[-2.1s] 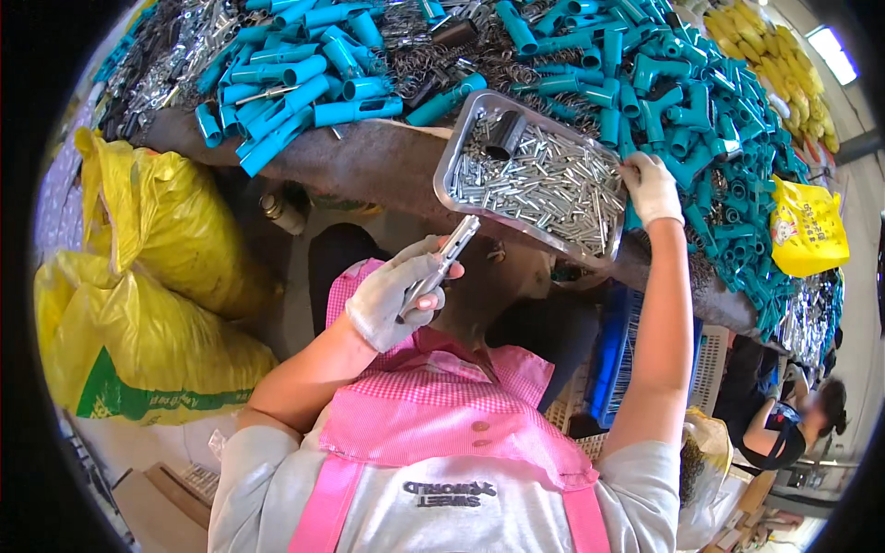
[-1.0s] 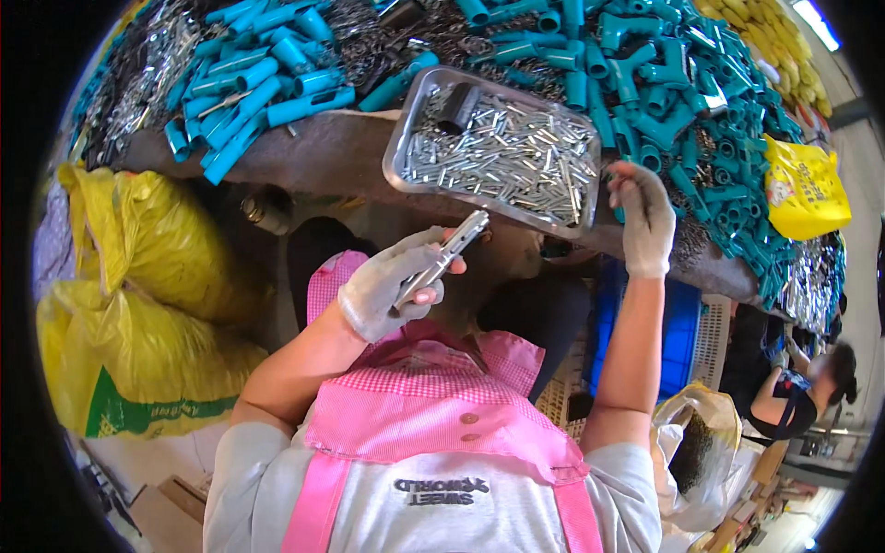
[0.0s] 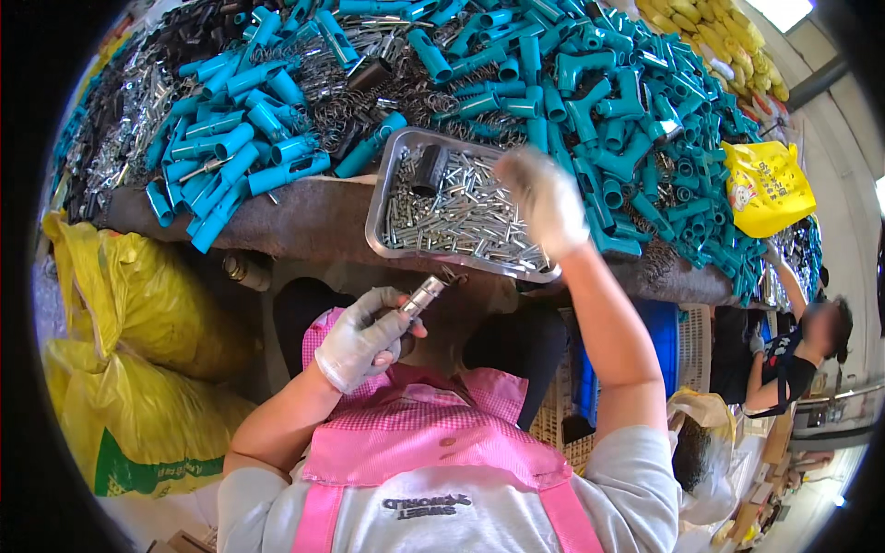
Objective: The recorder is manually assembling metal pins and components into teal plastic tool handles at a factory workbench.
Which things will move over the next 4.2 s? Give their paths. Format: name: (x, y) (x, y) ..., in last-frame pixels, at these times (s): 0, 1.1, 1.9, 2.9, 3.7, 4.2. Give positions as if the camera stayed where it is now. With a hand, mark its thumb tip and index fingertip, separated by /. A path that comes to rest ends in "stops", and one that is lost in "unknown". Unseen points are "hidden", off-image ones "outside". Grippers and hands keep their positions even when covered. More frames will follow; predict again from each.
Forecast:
slotted steel cylinder: (415, 304) (442, 331) (415, 364) (401, 399) hidden hidden
teal slotted plastic tube: hidden (543, 269) (464, 358) (441, 388) (402, 313) (406, 298)
short coil spring: (449, 276) (481, 301) hidden hidden hidden hidden
small steel pin: hidden hidden hidden hidden (477, 212) (432, 286)
left hand: (403, 317)/(407, 301) (431, 332)/(442, 320) (415, 362)/(429, 353) (428, 359)/(442, 388) (382, 314)/(405, 321) (385, 300)/(411, 302)
right hand: (503, 177)/(504, 170) (538, 284)/(543, 242) (491, 339)/(479, 344) (469, 379)/(465, 374) (488, 223)/(485, 213) (458, 291)/(439, 278)

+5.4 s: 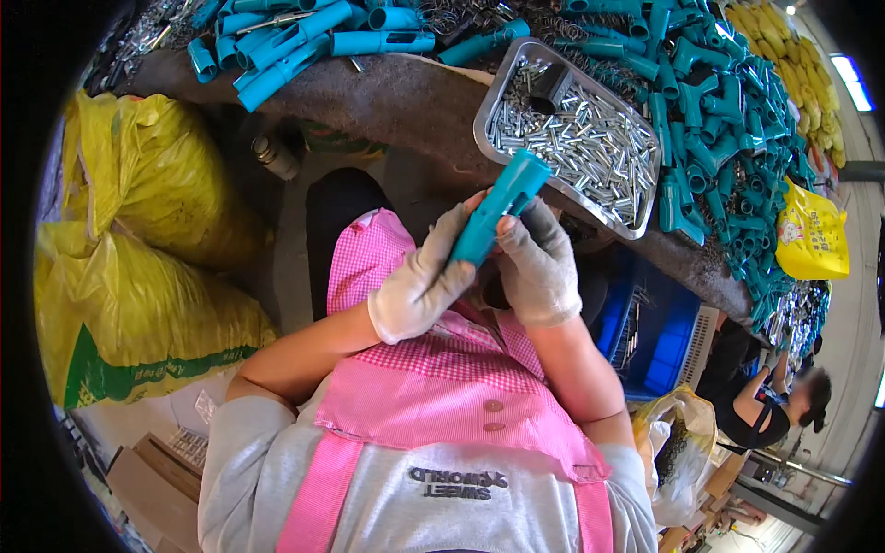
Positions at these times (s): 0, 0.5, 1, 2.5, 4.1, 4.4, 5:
slotted steel cylinder: hidden hidden (413, 260) (444, 254) (436, 232) (430, 225) hidden
teal slotted plastic tube: (498, 209) (437, 161) (441, 166) (462, 156) (448, 136) (442, 130) (483, 137)
left hand: (471, 272)/(471, 199) (419, 194)/(420, 163) (419, 162)/(450, 172) (445, 149)/(476, 156) (448, 129)/(468, 139) (431, 123)/(455, 128) (467, 178)/(470, 130)
right hand: (502, 220)/(495, 195) (446, 167)/(454, 151) (516, 93)/(517, 85) (533, 129)/(533, 117) (518, 102)/(516, 92) (531, 106)/(533, 97) (489, 167)/(501, 158)

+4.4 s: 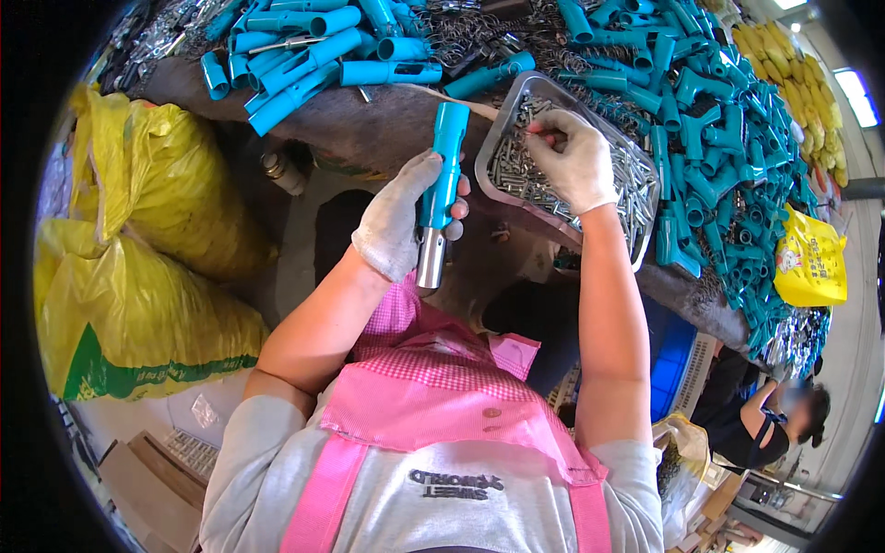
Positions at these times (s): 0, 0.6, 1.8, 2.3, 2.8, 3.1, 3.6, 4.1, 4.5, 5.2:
slotted steel cylinder: (430, 257) hidden (427, 312) (435, 322) (448, 280) (425, 260) hidden hidden hidden hidden
teal slotted plastic tube: (444, 165) (484, 174) (468, 190) (496, 221) (457, 192) (408, 157) (468, 218) (427, 225) (403, 201) (483, 299)
black grip sleeve: (579, 128) (579, 128) (579, 128) (579, 128) (579, 128) (579, 128) (548, 213) (465, 201) (426, 178) (514, 290)
long coil spring: hidden hidden hidden hidden hidden hidden hidden hidden (581, 42) (568, 293)
left hand: (434, 158)/(457, 162) (466, 215)/(471, 166) (442, 173)/(508, 176) (479, 202)/(524, 236) (437, 188)/(478, 194) (391, 151)/(434, 157) (449, 243)/(443, 206) (447, 237)/(443, 178) (442, 211)/(419, 169) (507, 308)/(521, 268)
right hand: (532, 141)/(534, 131) (488, 204)/(499, 196) (495, 214)/(505, 199) (516, 244)/(518, 226) (439, 302)/(445, 257) (471, 251)/(479, 228) (563, 226)/(558, 179) (530, 103)/(529, 97) (603, 24)/(605, 28) (607, 282)/(598, 264)

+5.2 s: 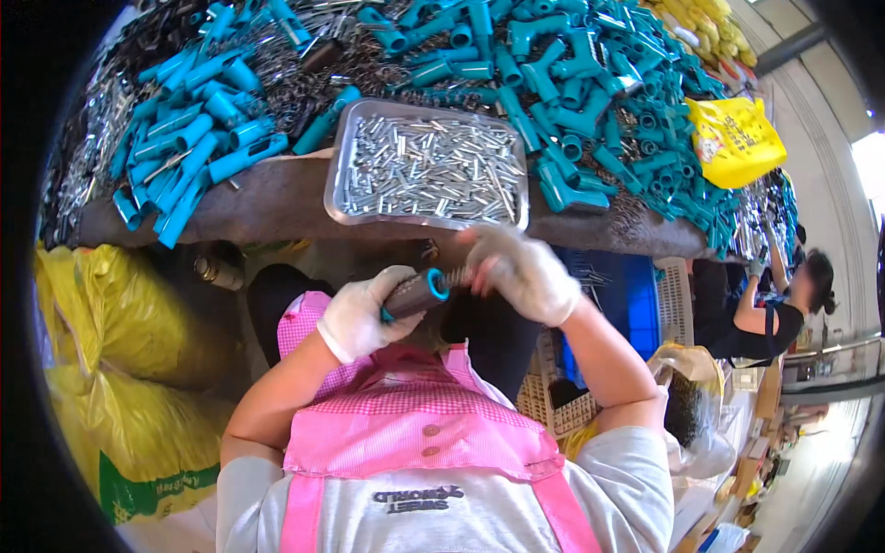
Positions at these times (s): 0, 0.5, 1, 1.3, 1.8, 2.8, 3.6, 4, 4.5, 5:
teal slotted plastic tube: (389, 314) (377, 317) (366, 328) (360, 335) (349, 347) (367, 373) hidden hidden hidden hidden
black grip sleeve: (413, 294) (402, 300) (411, 386) (407, 362) (373, 329) (394, 363) (389, 341) (401, 362) (384, 334) (359, 298)
teal pistol-grip handle: (564, 195) (570, 257) (471, 353) (481, 352) (454, 309) (468, 346) (455, 324) (477, 345) (441, 324) (442, 277)
left hand: (415, 314)/(411, 273) (401, 321)/(397, 291) (407, 416)/(419, 391) (395, 381)/(392, 354) (374, 356)/(371, 325) (392, 394)/(395, 361) (385, 374)/(386, 336) (399, 385)/(402, 351) (387, 354)/(387, 321) (360, 322)/(352, 287)
right hand: (492, 252)/(478, 239) (553, 276)/(554, 251) (474, 356)/(458, 353) (466, 364)/(458, 358) (464, 349)/(449, 323) (469, 371)/(460, 360) (469, 285)/(452, 240) (466, 265)/(443, 221) (466, 357)/(414, 308) (492, 297)/(462, 246)

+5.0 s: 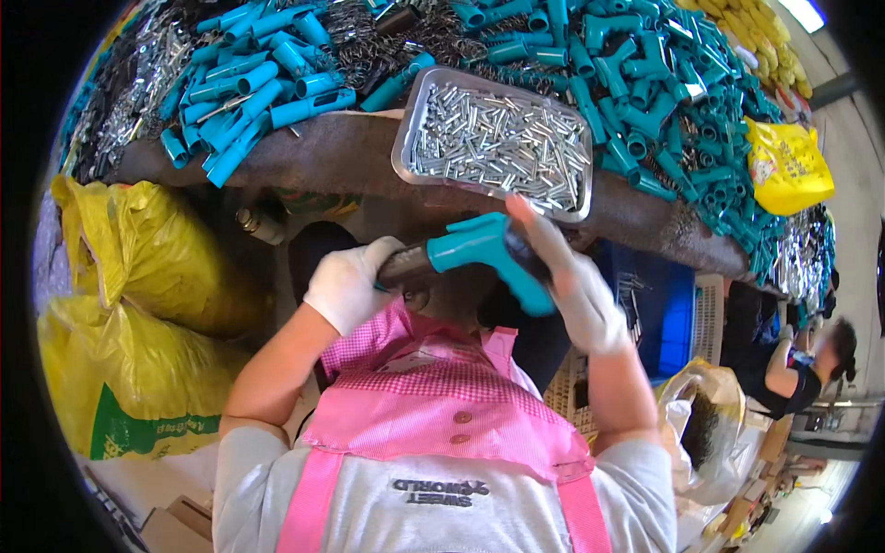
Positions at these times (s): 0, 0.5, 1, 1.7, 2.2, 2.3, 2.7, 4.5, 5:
slotted steel cylinder: hidden (321, 183) (437, 134) (500, 241) (512, 262) (501, 274) (482, 284) (448, 284) (442, 292)
teal slotted plastic tube: hidden (410, 226) (441, 202) (469, 275) (476, 283) (458, 286) (438, 295) hidden hidden
black grip sleeve: (405, 264) (447, 242) (445, 263) (438, 309) hidden hidden hidden hidden hidden
teal pistol-grip handle: (495, 252) (518, 282) (458, 314) (419, 327) (408, 334) (373, 293) (328, 293) (263, 264) (272, 259)
steel tool tip: hidden hidden hidden (687, 158) (568, 239) (548, 258) (535, 273) (484, 285) (481, 301)
left hand: (402, 289)/(399, 252) (403, 224)/(437, 181) (420, 164)/(455, 160) (486, 262)/(497, 260) (489, 282)/(506, 276) (476, 295)/(492, 278) (460, 304)/(468, 270) (412, 297)/(424, 269) (407, 300)/(419, 273)
right hand: (548, 276)/(524, 220) (505, 276)/(490, 247) (694, 150)/(692, 149) (687, 161)/(688, 151) (573, 253)/(572, 224) (562, 268)/(554, 251) (535, 281)/(530, 247) (480, 295)/(468, 259) (467, 285)/(459, 263)

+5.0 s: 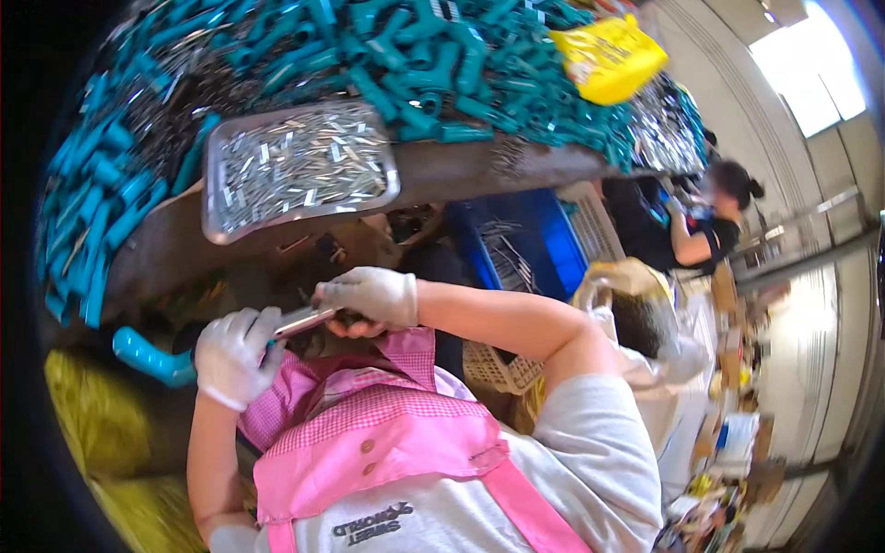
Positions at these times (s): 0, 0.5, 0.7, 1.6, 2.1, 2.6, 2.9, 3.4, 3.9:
teal slotted plastic tube: hidden (284, 329) (280, 338) (312, 335) hidden hidden hidden hidden (518, 414)
black grip sleeve: hidden hidden hidden (330, 340) (357, 354) hidden hidden hidden (545, 424)
teal pistol-grip handle: (156, 361) (169, 363) (178, 379) (367, 343) (380, 361) (310, 343) (349, 363) (451, 404) (597, 440)
steel tool tip: (339, 314) (342, 297) (340, 294) hidden hidden hidden hidden hidden hidden
left hand: (278, 344)/(274, 315) (290, 338)/(282, 314) (294, 342)/(285, 318) (304, 324)/(309, 325) (358, 356)/(358, 357) (301, 309)/(308, 306) (308, 308)/(311, 315) (311, 319)/(312, 324) (289, 330)/(291, 325)
right hand: (318, 305)/(305, 289) (335, 296)/(324, 290) (335, 295)/(332, 286) (360, 364)/(353, 332) (363, 370)/(356, 343) (309, 346)/(316, 338) (325, 349)/(332, 343) (323, 349)/(327, 347) (598, 471)/(603, 446)

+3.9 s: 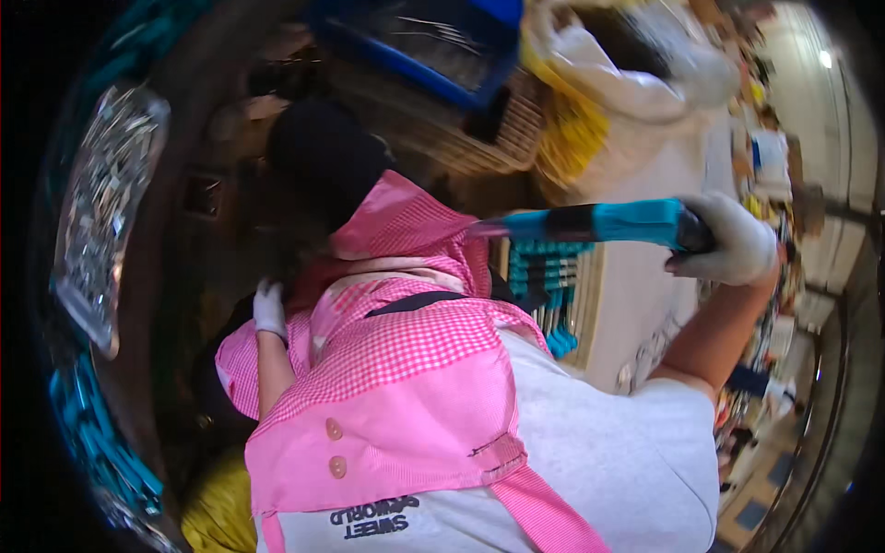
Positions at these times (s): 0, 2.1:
left hand: (273, 281)/(272, 273) (73, 308)/(58, 292)

